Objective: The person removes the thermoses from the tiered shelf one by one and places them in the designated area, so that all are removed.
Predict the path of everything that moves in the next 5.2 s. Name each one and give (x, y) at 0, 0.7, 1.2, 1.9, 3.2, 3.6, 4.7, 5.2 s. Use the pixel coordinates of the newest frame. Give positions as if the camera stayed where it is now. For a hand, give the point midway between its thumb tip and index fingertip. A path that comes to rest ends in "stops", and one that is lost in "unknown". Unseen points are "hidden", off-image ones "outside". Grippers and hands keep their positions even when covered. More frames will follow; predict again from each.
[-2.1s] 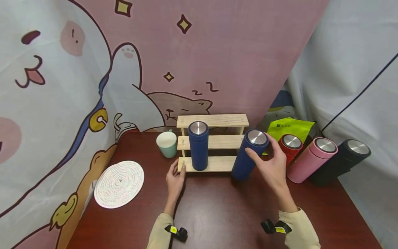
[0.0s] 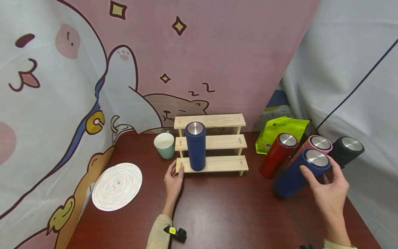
blue thermos with steel lid: (300, 174) (320, 176) (334, 178) (350, 181) stops
right hand: (318, 161) (340, 163) (356, 165) (376, 167) (385, 165) (383, 153) (304, 136) (281, 133)

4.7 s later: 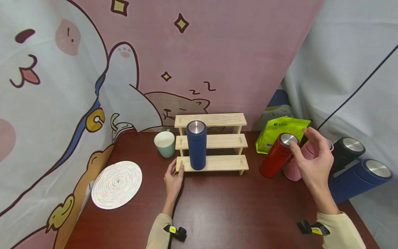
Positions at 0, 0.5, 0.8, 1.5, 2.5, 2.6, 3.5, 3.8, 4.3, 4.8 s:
blue thermos with steel lid: (197, 145) (197, 145) (197, 145) (197, 145) (197, 145) (197, 145) (198, 145) (204, 146) (214, 148) (225, 149)
right hand: (305, 136) (283, 132) (267, 131) (234, 133) (207, 129) (205, 129) (200, 130) (206, 132) (217, 134) (230, 134)

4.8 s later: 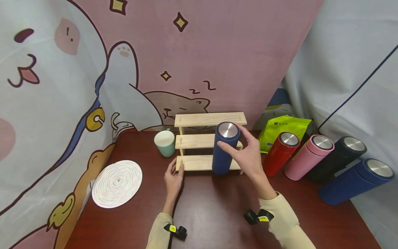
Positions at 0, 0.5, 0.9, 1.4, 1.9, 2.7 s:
blue thermos with steel lid: (225, 149) (242, 153) (256, 156) (269, 165) (285, 174) (317, 181)
right hand: (229, 133) (251, 136) (267, 139) (282, 149) (301, 159) (335, 166)

